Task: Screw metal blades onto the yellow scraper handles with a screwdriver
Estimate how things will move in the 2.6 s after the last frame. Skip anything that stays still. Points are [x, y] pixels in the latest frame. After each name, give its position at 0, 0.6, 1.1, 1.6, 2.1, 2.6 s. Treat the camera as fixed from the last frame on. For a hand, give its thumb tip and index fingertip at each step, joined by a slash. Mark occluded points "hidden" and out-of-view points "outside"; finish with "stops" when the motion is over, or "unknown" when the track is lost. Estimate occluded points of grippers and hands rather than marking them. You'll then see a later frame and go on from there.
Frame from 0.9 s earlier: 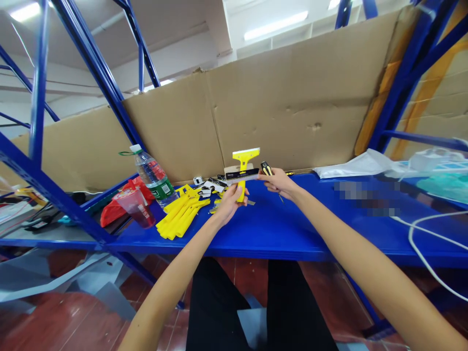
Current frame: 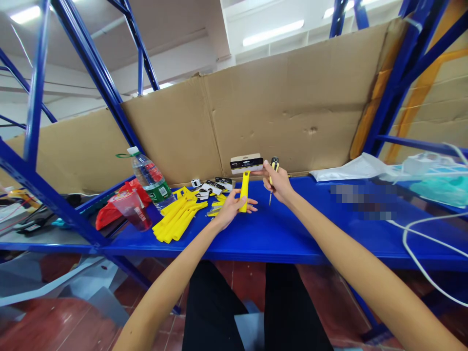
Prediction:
black and white card sleeve: [246, 164] [247, 168] [236, 167] [250, 170] [253, 168] [246, 167]
left hand: [249, 196]/[244, 194] [249, 189]/[245, 186] [245, 170]/[246, 176] [249, 177]/[252, 179] [250, 174]/[243, 179] [247, 177]/[250, 182]
right hand: [262, 160]/[262, 169] [253, 168]/[259, 174] [248, 176]/[250, 168] [253, 171]/[267, 178] [254, 169]/[268, 178] [252, 172]/[255, 174]

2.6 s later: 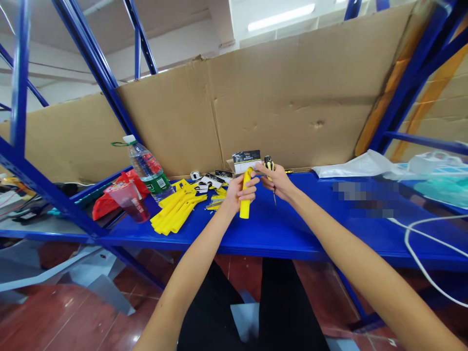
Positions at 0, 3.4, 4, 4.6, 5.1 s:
yellow scraper with metal blade: [246, 186] [291, 195] stops
black and white card sleeve: [247, 161] [283, 185] stops
black and yellow screwdriver: [270, 167] hidden hidden [205, 205] [219, 201]

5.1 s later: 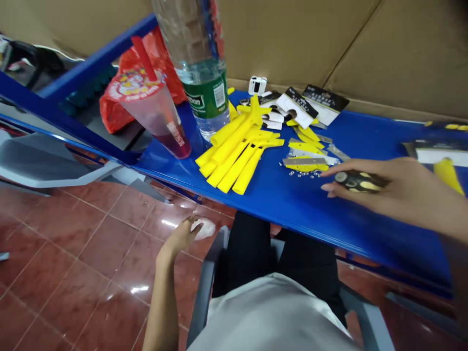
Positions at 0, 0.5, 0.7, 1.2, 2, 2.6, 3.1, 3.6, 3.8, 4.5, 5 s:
black and yellow screwdriver: [362, 181] [351, 185] [348, 191] [360, 194] [373, 194] [379, 162] [404, 156] [432, 149] stops
yellow scraper handle: hidden hidden hidden hidden hidden [329, 144] [307, 156] [303, 155] [304, 158] [318, 173] [323, 197]
metal blade: [305, 161] [305, 161] [305, 161] [305, 161] [305, 161] [305, 161] [305, 161] [301, 154] [299, 155] [351, 113] [340, 145]
left hand: [202, 222]/[204, 219] [270, 193]/[272, 180] [278, 178]/[276, 159] [265, 177]/[279, 160] [245, 131]/[235, 122] [342, 162]/[321, 146] [317, 156]/[304, 158] [312, 152]/[304, 151] [314, 152]/[304, 151] [334, 168]/[312, 155] [340, 178]/[320, 167]
right hand: [325, 191]/[324, 180] [327, 188]/[330, 180] [328, 190]/[331, 184] [338, 190]/[335, 186] [339, 193]/[331, 183] [356, 164]/[352, 154] [354, 144]/[353, 135] [309, 167]/[308, 161] [316, 158]/[310, 158] [377, 116]/[360, 113] [357, 147]/[346, 147]

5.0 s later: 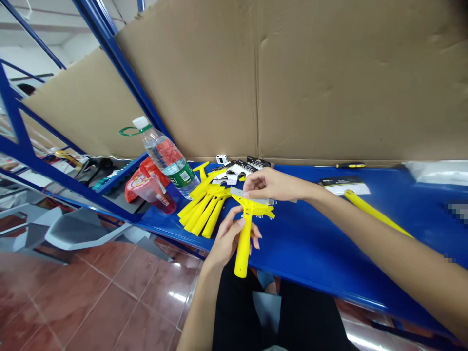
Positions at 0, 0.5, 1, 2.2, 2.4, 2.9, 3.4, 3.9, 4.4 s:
yellow scraper handle: [246, 231] [239, 237] stops
metal blade: [249, 196] [243, 210] [235, 208] [234, 206] [234, 206] [229, 209] hidden hidden hidden
yellow blade clamp plate: hidden hidden hidden [242, 172] [238, 174] [229, 203] [230, 206] [237, 210] [238, 211]
left hand: [245, 216]/[247, 210] [241, 209]/[242, 218] [232, 206]/[236, 222] [232, 205]/[232, 219] [231, 205]/[232, 219] [230, 206]/[231, 217] [236, 207]/[236, 213] [239, 208]/[241, 214] [241, 209]/[242, 213]
right hand: [243, 198]/[248, 197] [238, 213]/[240, 207] [237, 201]/[243, 204] [241, 172]/[250, 168] [238, 175]/[249, 174] [231, 206]/[239, 202] [238, 212]/[240, 200] [237, 208]/[238, 204] [238, 209]/[240, 206]

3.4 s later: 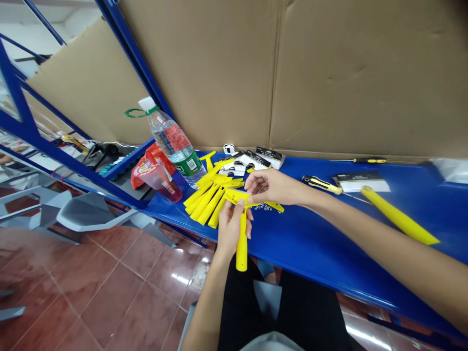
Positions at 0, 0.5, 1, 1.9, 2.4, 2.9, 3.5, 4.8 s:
yellow blade clamp plate: [239, 197] [246, 201] [247, 202] [248, 202] [230, 199] [232, 200] [233, 199] [239, 198]
left hand: [245, 198]/[244, 205] [248, 199]/[249, 206] [250, 201]/[251, 204] [252, 204]/[251, 206] [236, 201]/[234, 207] [237, 200]/[234, 207] [236, 200]/[236, 205] [253, 201]/[250, 207]
right hand: [247, 204]/[249, 191] [246, 199]/[247, 195] [248, 200]/[249, 197] [246, 199]/[247, 200] [258, 196]/[259, 197] [280, 214]/[278, 212] [270, 211]/[270, 210] [243, 197]/[246, 200]

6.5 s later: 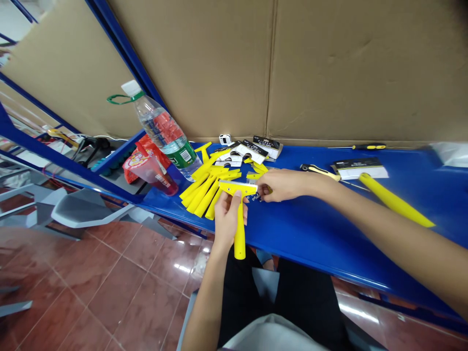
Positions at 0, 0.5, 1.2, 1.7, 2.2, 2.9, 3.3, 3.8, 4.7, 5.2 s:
yellow scraper handle: [240, 216] [240, 217] [240, 217] [241, 218] [242, 218] [241, 218] [241, 219] [244, 223] [246, 188] [232, 202]
metal blade: [239, 183] [239, 184] [236, 183] [240, 183] [241, 184] [242, 184] [244, 184] [245, 185] [237, 166] [231, 152]
yellow blade clamp plate: [238, 189] [238, 189] [237, 190] [239, 190] [241, 190] [241, 190] [243, 191] [246, 193] [249, 177] hidden
left hand: [244, 189]/[241, 193] [244, 190]/[241, 195] [245, 190]/[243, 196] [246, 191]/[245, 196] [247, 192]/[246, 197] [248, 191]/[246, 196] [248, 191]/[246, 196] [251, 197]/[230, 184] [249, 203]/[261, 180] [231, 189]/[222, 172]
right hand: [268, 198]/[264, 200] [270, 197]/[265, 201] [252, 193]/[253, 194] [248, 197]/[247, 186] [250, 198]/[254, 194] [249, 200]/[255, 193] [247, 192]/[258, 192] [249, 194]/[254, 196] [257, 181]/[261, 181] [267, 142]/[268, 153]

